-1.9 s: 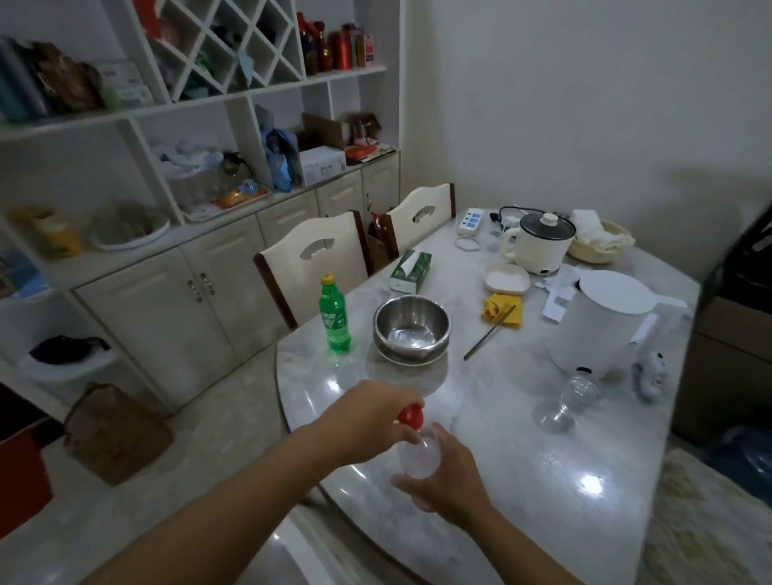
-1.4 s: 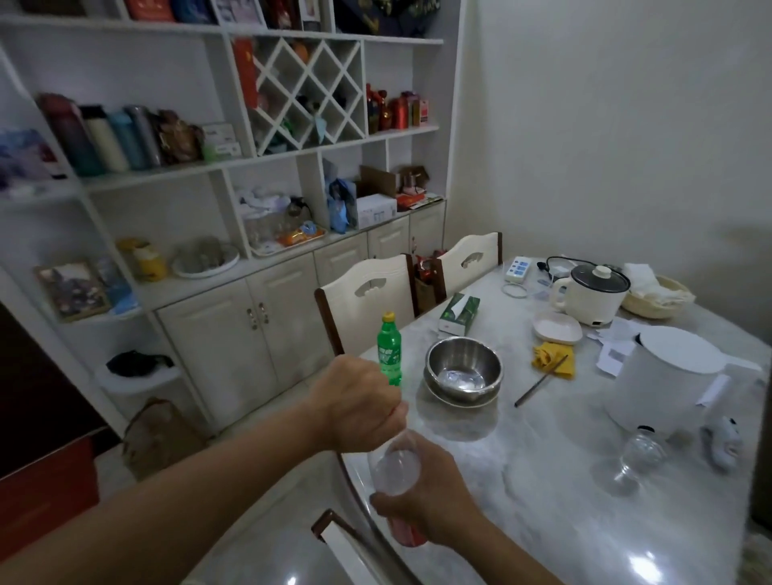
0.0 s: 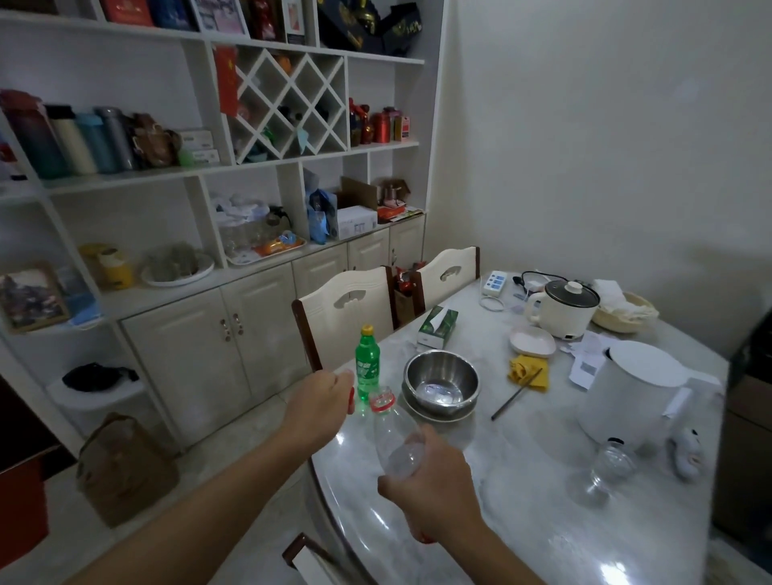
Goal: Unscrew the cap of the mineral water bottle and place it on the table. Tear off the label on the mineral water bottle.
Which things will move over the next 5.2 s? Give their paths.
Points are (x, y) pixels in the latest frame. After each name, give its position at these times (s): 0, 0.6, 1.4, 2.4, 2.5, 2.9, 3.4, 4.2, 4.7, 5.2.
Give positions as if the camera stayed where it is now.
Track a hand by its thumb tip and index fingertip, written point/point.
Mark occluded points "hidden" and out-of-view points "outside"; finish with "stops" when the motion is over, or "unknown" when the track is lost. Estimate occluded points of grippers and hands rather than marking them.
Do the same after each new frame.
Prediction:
clear water bottle with red label: (403, 458) (480, 497) (502, 513) (482, 510) (479, 508) (472, 508) (469, 529) (458, 504) (451, 490) (459, 504)
red bottle cap: (351, 399) (410, 520) (423, 537) (452, 539) stops
left hand: (346, 366)/(350, 402) (429, 532)/(414, 506) (431, 549)/(430, 531) (485, 495)/(479, 461) (482, 493)/(473, 463) (474, 488)/(467, 469) (477, 486)/(462, 482) (469, 496)/(458, 495) (460, 484)/(449, 482) (460, 498)/(458, 495)
right hand: (377, 484)/(402, 450) (456, 512)/(475, 481) (479, 534)/(499, 506) (468, 531)/(461, 478) (464, 515)/(461, 471) (467, 505)/(459, 466) (458, 500)/(458, 492) (462, 474)/(457, 468) (448, 545)/(441, 523) (455, 538)/(453, 535)

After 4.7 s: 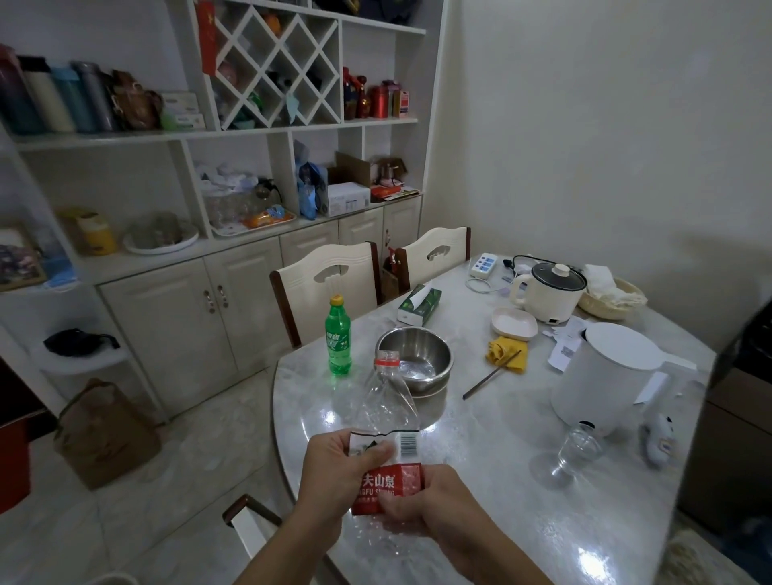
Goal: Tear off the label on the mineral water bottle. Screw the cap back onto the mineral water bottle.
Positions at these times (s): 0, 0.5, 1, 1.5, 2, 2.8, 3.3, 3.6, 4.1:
clear water bottle with red label: (386, 456) (395, 471) (434, 489) (439, 497) (442, 501) (432, 513) (434, 525) (420, 537) (410, 536)
red bottle cap: (378, 504) (378, 504) (378, 504) (381, 489) (394, 464) (424, 408) (411, 437) (406, 445) (415, 442)
left hand: (395, 450)/(386, 448) (398, 466)/(396, 462) (355, 494)/(354, 475) (379, 507)/(381, 481) (391, 478)/(386, 475) (417, 420)/(418, 409) (408, 438)/(405, 432) (399, 444)/(403, 435) (400, 433)/(419, 427)
right hand: (375, 510)/(374, 489) (387, 505)/(386, 501) (423, 526)/(425, 517) (432, 530)/(433, 524) (434, 534)/(436, 523) (426, 558)/(430, 542) (431, 558)/(436, 555) (417, 584)/(418, 566) outside/(394, 563)

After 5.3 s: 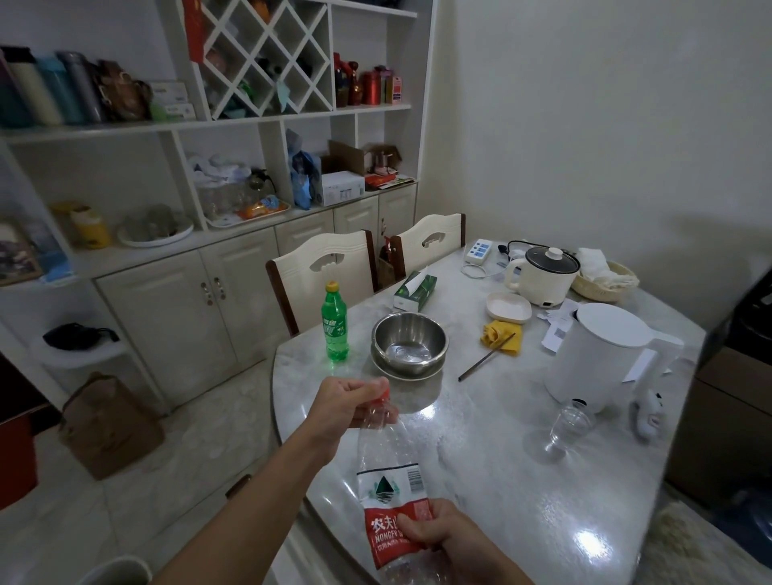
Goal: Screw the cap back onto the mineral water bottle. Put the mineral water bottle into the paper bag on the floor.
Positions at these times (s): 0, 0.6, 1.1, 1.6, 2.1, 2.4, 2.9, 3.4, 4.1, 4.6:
clear water bottle with red label: (392, 490) (302, 489) (34, 489) outside outside outside outside (18, 351) (87, 411) (110, 415)
red bottle cap: (380, 396) (284, 381) outside outside outside outside outside outside (78, 407) hidden
left hand: (387, 381)/(391, 402) (291, 376)/(311, 375) (10, 411)/(2, 373) outside outside outside outside (1, 352)/outside (82, 400)/(76, 406) (93, 413)/(88, 415)
right hand: (383, 540)/(377, 531) (306, 538)/(290, 522) (50, 529)/(61, 515) outside (3, 361)/outside (17, 323)/(2, 320) outside (40, 354)/(35, 346) (106, 399)/(102, 405) (103, 395)/(104, 399)

